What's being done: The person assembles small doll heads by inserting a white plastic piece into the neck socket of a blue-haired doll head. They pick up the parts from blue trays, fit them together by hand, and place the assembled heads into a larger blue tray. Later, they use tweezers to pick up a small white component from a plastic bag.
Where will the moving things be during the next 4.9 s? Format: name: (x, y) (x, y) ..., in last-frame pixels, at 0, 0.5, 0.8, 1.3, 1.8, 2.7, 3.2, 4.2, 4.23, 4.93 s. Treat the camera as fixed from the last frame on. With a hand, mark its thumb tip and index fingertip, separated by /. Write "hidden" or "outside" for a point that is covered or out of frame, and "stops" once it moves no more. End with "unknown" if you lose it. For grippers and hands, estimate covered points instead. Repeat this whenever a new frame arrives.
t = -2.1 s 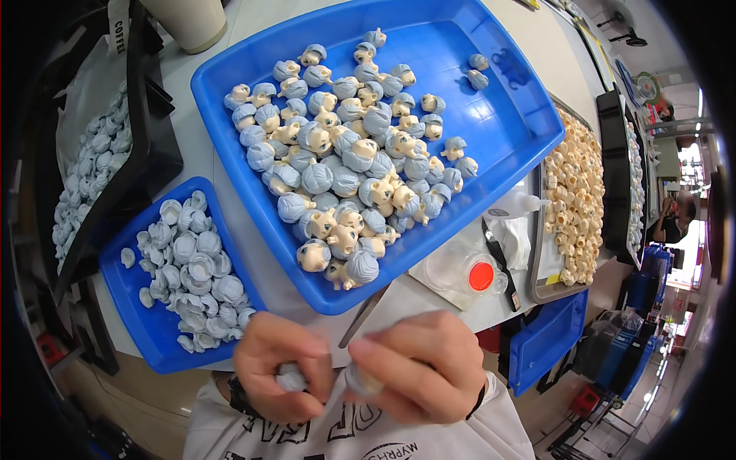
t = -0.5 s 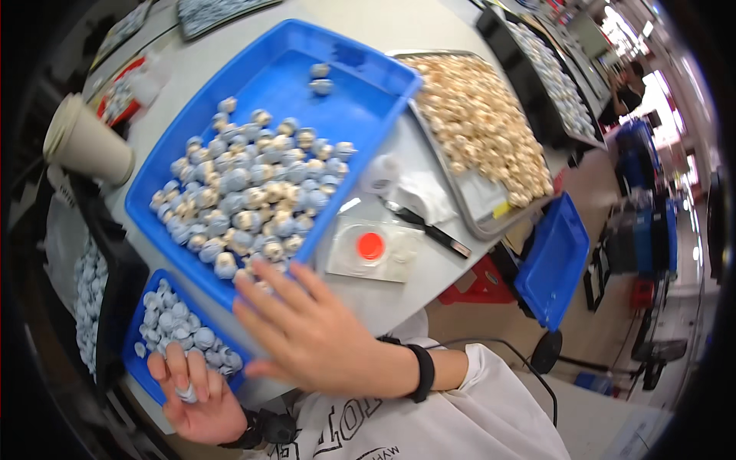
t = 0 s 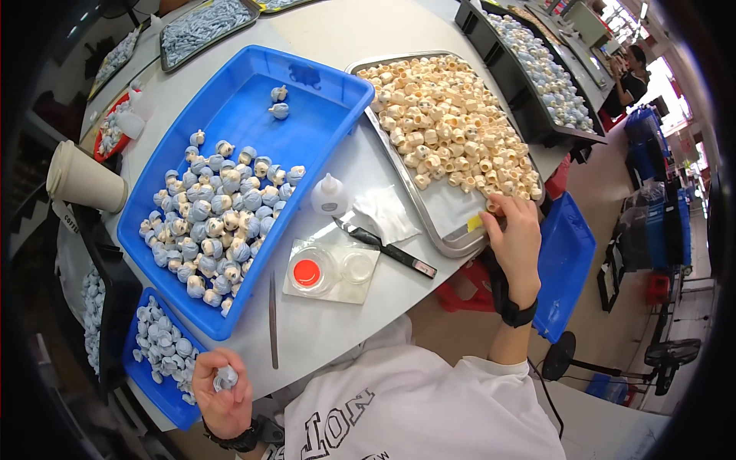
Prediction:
cream doll face piece: (492, 206) (499, 203) hidden hidden hidden (327, 277) (335, 279) (282, 371) (279, 377) hidden
light blue doll hair piece: (225, 377) (268, 372) (260, 328) (268, 359) (283, 388) (260, 359) (260, 355) (273, 369) (274, 375) hidden
light blue doll hair piece: hidden hidden hidden hidden hidden (242, 365) (239, 359) (243, 369) (240, 370) (218, 367)
left hand: (222, 386)/(221, 361) (252, 382)/(276, 359) (237, 342)/(271, 316) (258, 366)/(275, 342) (282, 414)/(303, 383) (262, 381)/(270, 339) (264, 376)/(258, 331) (280, 396)/(257, 326) (276, 401)/(254, 330) (176, 385)/(189, 379)
right hand: (489, 216)/(495, 201) (490, 204)/(500, 201) (489, 218)/(491, 208) (490, 214)/(487, 202) (270, 404)/(265, 383) (343, 289)/(316, 264) (349, 293)/(326, 271) (283, 383)/(269, 353) (279, 387)/(267, 360) (238, 358)/(211, 327)

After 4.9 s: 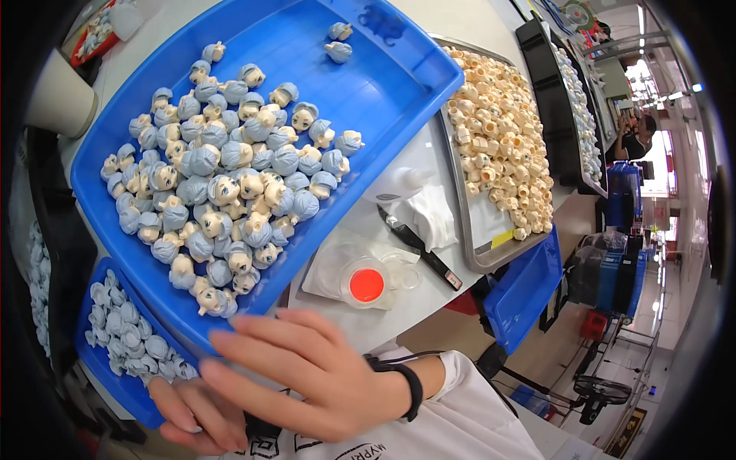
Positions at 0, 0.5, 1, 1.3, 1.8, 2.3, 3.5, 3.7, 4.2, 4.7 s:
light blue doll hair piece: (231, 399) (210, 398) (293, 401) (294, 390) (299, 391) (305, 391) (307, 393) (306, 396) (311, 392) (302, 360)
cream doll face piece: hidden (518, 233) (414, 370) (316, 383) (320, 377) (384, 291) (320, 394) (324, 402) (326, 396) (318, 360)
left hand: (175, 426)/(188, 414) (206, 422)/(208, 405) (309, 417)/(300, 376) (308, 411)/(311, 365) (301, 411)/(312, 357) (302, 407)/(305, 372) (312, 412)/(300, 369) (304, 412)/(291, 357) (302, 409)/(284, 337) (265, 447)/(242, 374)
right hand: (267, 393)/(231, 360) (517, 234)/(529, 230) (409, 371)/(417, 342) (311, 395)/(321, 380) (345, 376)/(325, 372) (395, 301)/(380, 276) (331, 385)/(319, 379) (324, 412)/(310, 378) (304, 400)/(303, 365) (291, 372)/(283, 329)

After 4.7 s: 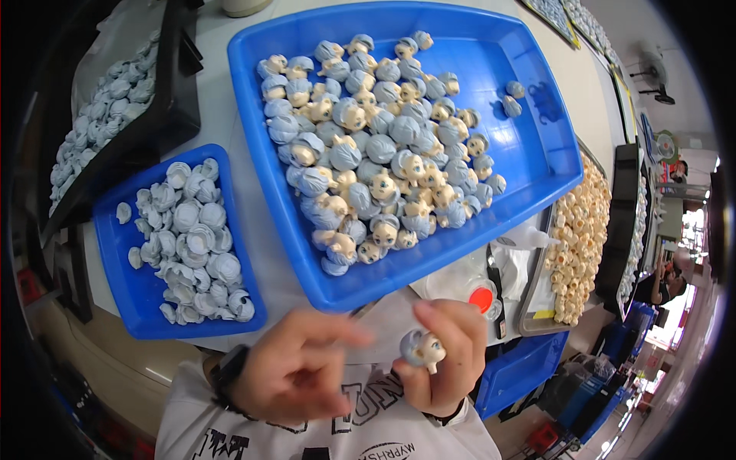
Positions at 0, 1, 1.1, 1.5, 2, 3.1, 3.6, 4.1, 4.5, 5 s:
bunch of light blue hair pieces: hidden hidden hidden hidden (153, 277) (149, 282) (117, 299) (259, 336) (270, 342) (280, 347)
cream doll face piece: hidden hidden hidden hidden hidden hidden hidden (563, 324) (565, 318) (558, 368)
left hand: (338, 423)/(350, 341) (153, 286)/(112, 227) (139, 269)/(114, 212) (164, 279)/(136, 227) (173, 291)/(149, 246) (162, 275)/(151, 267) (102, 281)/(110, 270) (233, 289)/(280, 309) (237, 323)/(292, 304) (253, 326)/(301, 322)
right hand: (384, 354)/(416, 313) (381, 359)/(372, 335) (378, 362)/(369, 342) (383, 365)/(367, 357) (378, 376)/(363, 373) (521, 358)/(524, 350) (562, 322)/(572, 316) (557, 313)/(567, 314) (564, 305)/(571, 304) (561, 372)/(573, 348)

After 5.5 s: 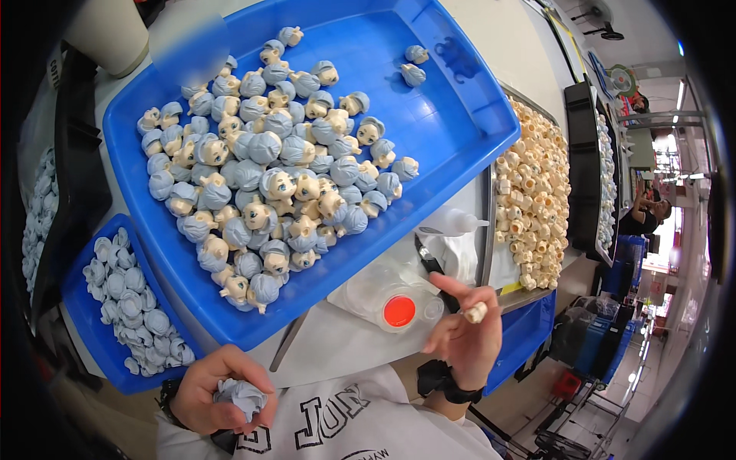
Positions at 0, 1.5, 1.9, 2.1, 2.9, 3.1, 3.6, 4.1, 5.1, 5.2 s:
bunch of light blue hair pieces: (241, 398) (327, 355) (304, 379) (303, 382) (307, 371) (318, 374) (356, 380) (365, 365) (347, 341) (346, 345)
cream doll face piece: (476, 312) (454, 360) (453, 344) (454, 334) (449, 343) (443, 343) (463, 318) (506, 309) (468, 355) (470, 356)
square plate with clear cups and red cap: (383, 298) (392, 296) (382, 296) (379, 298) (379, 297) (385, 298) (400, 290) (410, 289) (410, 278) (410, 278)
left hand: (228, 415)/(259, 380) (325, 340)/(337, 317) (309, 377)/(316, 350) (313, 396)/(318, 369) (314, 381)/(328, 354) (329, 388)/(342, 361) (368, 392)/(380, 367) (375, 375)/(385, 357) (348, 327)/(345, 317) (348, 331)/(342, 320)
right hand: (505, 304)/(469, 305) (483, 361)/(441, 346) (482, 347)/(440, 331) (484, 337)/(441, 321) (478, 341)/(435, 330) (471, 342)/(431, 332) (495, 317)/(449, 304) (527, 318)/(501, 293) (481, 374)/(463, 339) (482, 374)/(465, 340)

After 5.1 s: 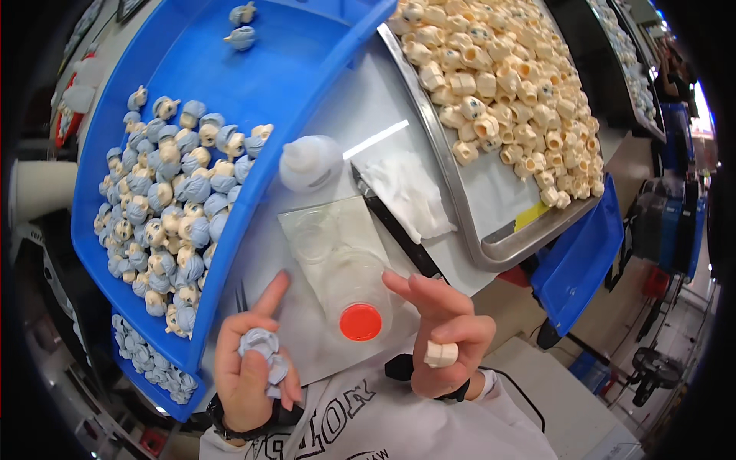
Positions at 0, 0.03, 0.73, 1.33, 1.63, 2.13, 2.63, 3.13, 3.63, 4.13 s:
bunch of light blue hair pieces: (263, 356) (262, 360) (290, 386) (181, 399) (170, 386) (175, 390) (164, 380) stops
cream doll face piece: (440, 354) (445, 355) (461, 360) (299, 422) (284, 411) (319, 388) hidden hidden hidden hidden
metal tweezers: (241, 301) (241, 301) (241, 301) (241, 301) (241, 301) (241, 301) (235, 362) (276, 393) (354, 434) (351, 422)
left hand: (245, 345)/(270, 327) (244, 349)/(269, 331) (291, 407)/(305, 369) (185, 407)/(186, 375) (158, 395)/(162, 359) (194, 411)/(165, 359) (153, 393)/(160, 355) (158, 385)/(155, 354) (203, 417)/(153, 357) (200, 406)/(150, 355)
right hand: (462, 383)/(434, 330) (464, 382)/(437, 332) (484, 389)/(465, 334) (290, 457)/(298, 408) (275, 436)/(282, 404) (304, 403)/(305, 390) (298, 383)/(273, 372) (327, 427)/(320, 421) (398, 404)/outside (390, 399)/(351, 440)

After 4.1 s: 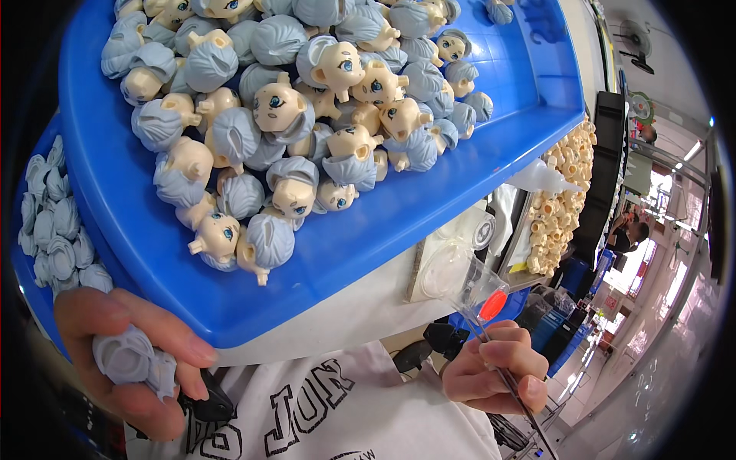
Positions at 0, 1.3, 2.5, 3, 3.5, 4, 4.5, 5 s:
bunch of light blue hair pieces: (135, 360) (153, 378) hidden hidden hidden hidden hidden hidden
metal tweezers: (509, 379) (472, 374) (441, 336) (446, 342) (443, 338) stops
left hand: (191, 398)/(106, 291) (204, 440)/(177, 350) (373, 355)/(404, 304) stops
right hand: (499, 365)/(542, 381) (448, 365)/(489, 389) (403, 341)/(438, 341) (417, 345)/(443, 343) (411, 340)/(433, 343) (406, 339)/(430, 342) (405, 342)/(431, 346) (404, 341)/(423, 347)

